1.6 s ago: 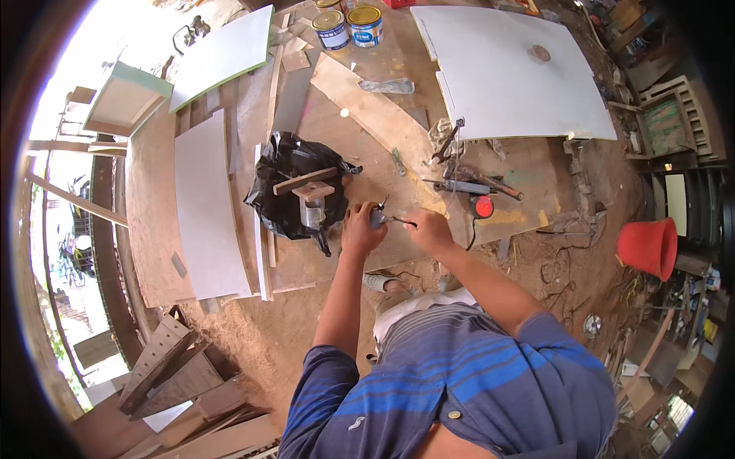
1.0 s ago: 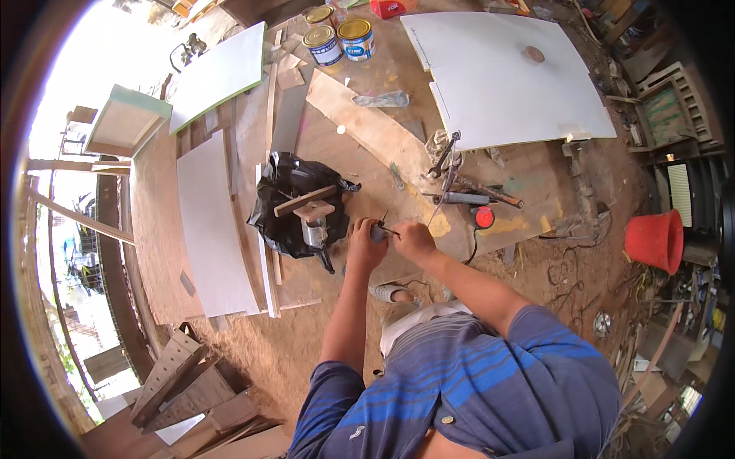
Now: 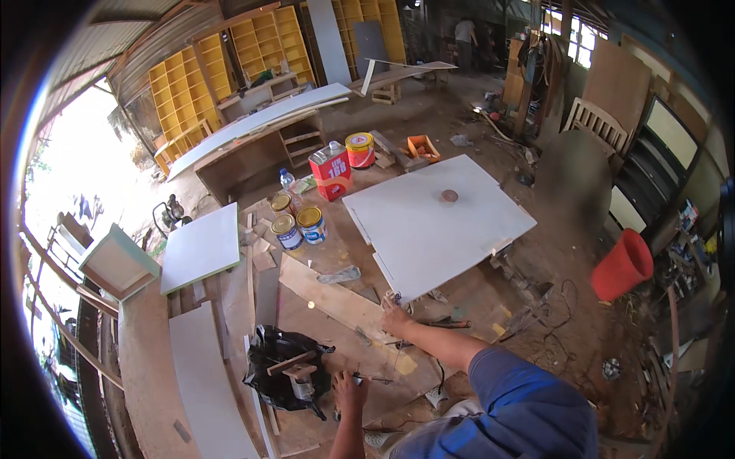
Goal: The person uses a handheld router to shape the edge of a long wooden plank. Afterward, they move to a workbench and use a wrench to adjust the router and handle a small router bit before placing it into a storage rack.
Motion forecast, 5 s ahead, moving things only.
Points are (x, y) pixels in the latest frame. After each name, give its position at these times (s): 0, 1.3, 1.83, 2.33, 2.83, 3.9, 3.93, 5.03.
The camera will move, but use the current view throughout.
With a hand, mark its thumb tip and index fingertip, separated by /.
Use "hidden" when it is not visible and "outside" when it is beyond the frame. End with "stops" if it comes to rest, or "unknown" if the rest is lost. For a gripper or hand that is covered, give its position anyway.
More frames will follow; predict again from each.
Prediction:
dark open-end wrench: (392, 302) (368, 378) (370, 377) (369, 377) (366, 375) (359, 376) (360, 376) (364, 371)
right hand: (387, 323)/(389, 318) (380, 383)/(383, 385) (377, 381)/(378, 377) (378, 381)/(378, 378) (375, 379)/(377, 376) (376, 377)/(377, 373) (376, 378)/(377, 373) (380, 371)/(385, 369)

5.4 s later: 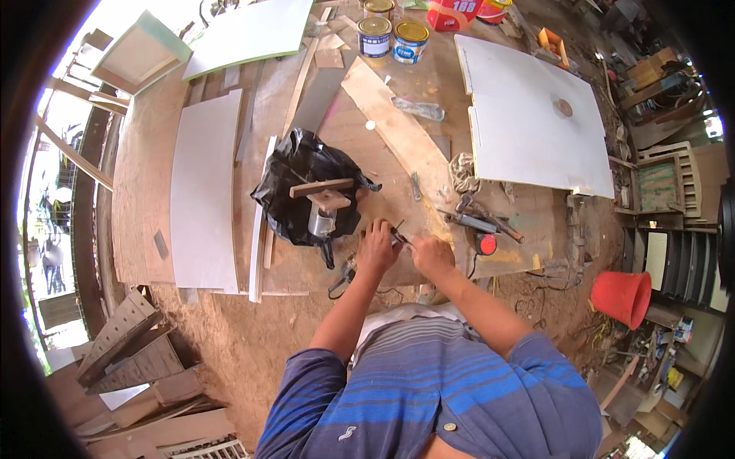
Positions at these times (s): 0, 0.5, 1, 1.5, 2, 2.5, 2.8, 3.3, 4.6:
dark open-end wrench: (404, 240) (403, 238) (403, 238) (404, 241) (405, 242) (419, 233) (417, 235) (401, 230) (439, 242)
right hand: (412, 249)/(417, 247) (411, 240)/(413, 243) (414, 231)/(418, 226) (414, 232)/(419, 230) (412, 232)/(418, 233) (429, 242)/(429, 239) (426, 244)/(431, 241) (414, 237)/(414, 232) (441, 249)/(443, 249)

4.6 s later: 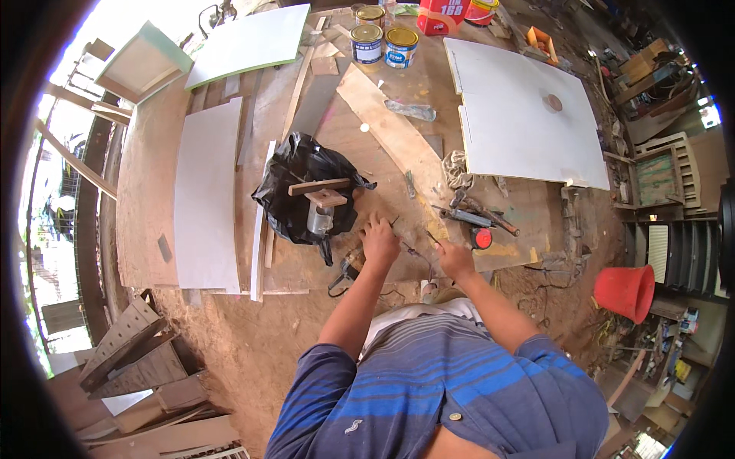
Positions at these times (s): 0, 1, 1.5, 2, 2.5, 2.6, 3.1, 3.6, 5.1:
dark open-end wrench: (434, 239) (426, 242) (422, 240) (403, 224) (391, 219) (391, 219) (391, 219) (414, 195) (419, 201)
slim straight router bit: (396, 218) (390, 219) (393, 216) (391, 220) (389, 223) (393, 221) (394, 221) (394, 222) (432, 236)
left hand: (399, 239)/(382, 216) (390, 241)/(377, 222) (398, 237)/(382, 216) (396, 239)/(377, 224) (398, 240)/(372, 226) (399, 239)/(373, 225) (398, 240)/(372, 226) (397, 241)/(372, 226) (429, 243)/(428, 232)
right hand: (436, 246)/(439, 246) (426, 250)/(430, 252) (425, 246)/(427, 242) (410, 235)/(409, 229) (404, 235)/(407, 231) (404, 234)/(408, 230) (404, 236)/(406, 231) (406, 222)/(405, 211) (436, 247)/(429, 246)

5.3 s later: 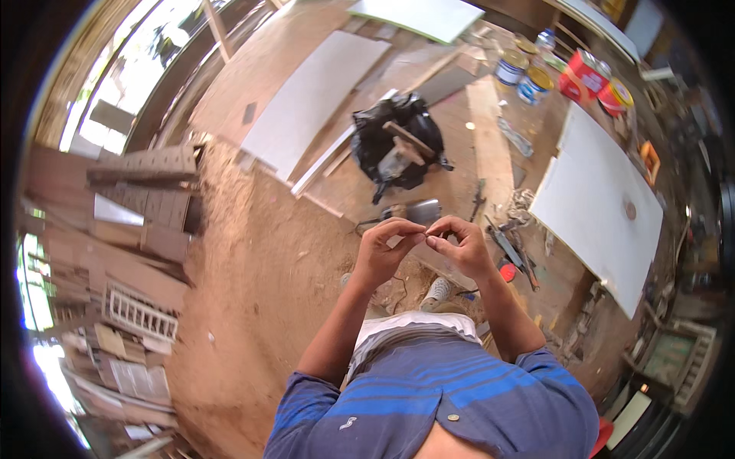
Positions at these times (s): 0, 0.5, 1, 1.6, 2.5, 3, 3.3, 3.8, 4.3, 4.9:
slim straight router bit: (426, 233) (245, 313) (186, 382) (177, 400) (159, 422) (161, 440) (153, 437) (151, 442) (153, 451) outside
left hand: (419, 239)/(422, 230) (244, 325)/(240, 321) (195, 387)/(192, 387) (180, 403)/(181, 402) (158, 424)/(160, 423) (161, 440)/(162, 441) (154, 439)/(155, 438) (151, 442)/(152, 442) (152, 450)/(153, 450) outside
right hand: (429, 244)/(428, 238) (248, 321)/(241, 312) (185, 386)/(184, 382) (176, 402)/(177, 399) (159, 420)/(160, 420) (159, 438)/(160, 438) (152, 436)/(153, 436) (150, 442)/(151, 443) (151, 451)/(152, 450) outside

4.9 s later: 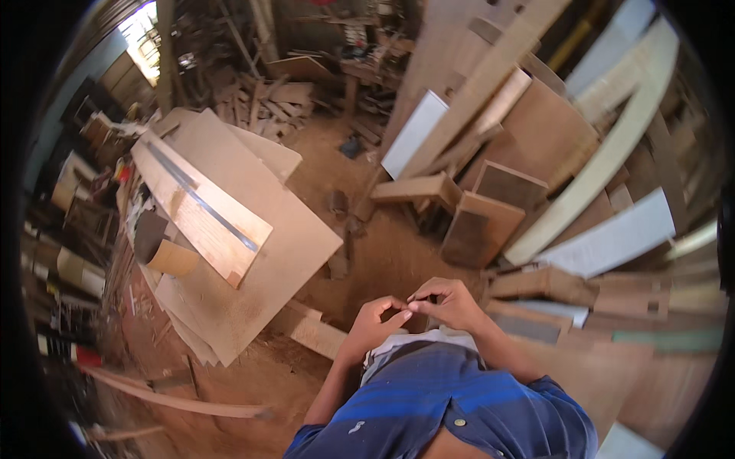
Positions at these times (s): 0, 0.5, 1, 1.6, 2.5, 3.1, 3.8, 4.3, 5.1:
slim straight router bit: (410, 303) (383, 190) (335, 119) (311, 67) (342, 48) (352, 43) stops
left hand: (408, 315)/(405, 312) (386, 197)/(385, 198) (339, 123)/(340, 125) (310, 69)/(309, 72) (310, 106)/(309, 110) (303, 117)/(303, 119) (300, 122)/(299, 125) (304, 106)/(303, 110) (302, 108)/(303, 110)
right hand: (414, 309)/(413, 301) (388, 183)/(385, 183) (337, 112)/(337, 113) (310, 61)/(311, 64) (338, 47)/(340, 49) (350, 43)/(351, 44) (354, 41)/(354, 42) (351, 40)/(350, 41) (366, 43)/(367, 44)

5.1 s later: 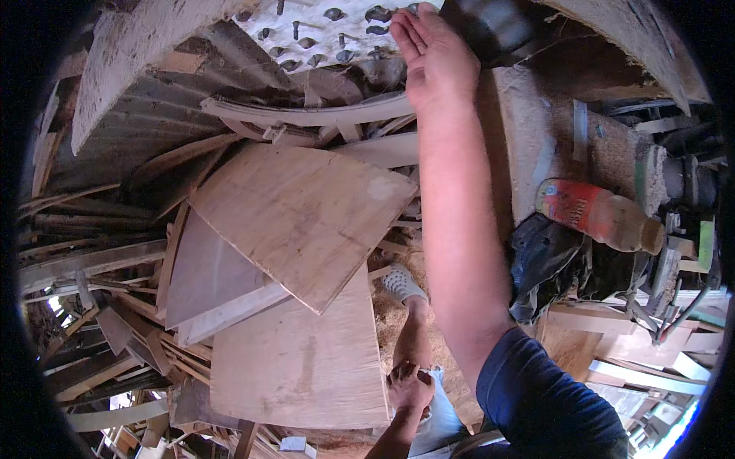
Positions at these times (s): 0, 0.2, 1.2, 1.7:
left hand: (426, 375)/(416, 365) (427, 374)/(418, 365) (436, 369)/(432, 364) (606, 441)/(611, 435)
right hand: (418, 14)/(414, 14) (426, 17)/(417, 17) (637, 427)/(645, 418) (627, 458)/(632, 451)

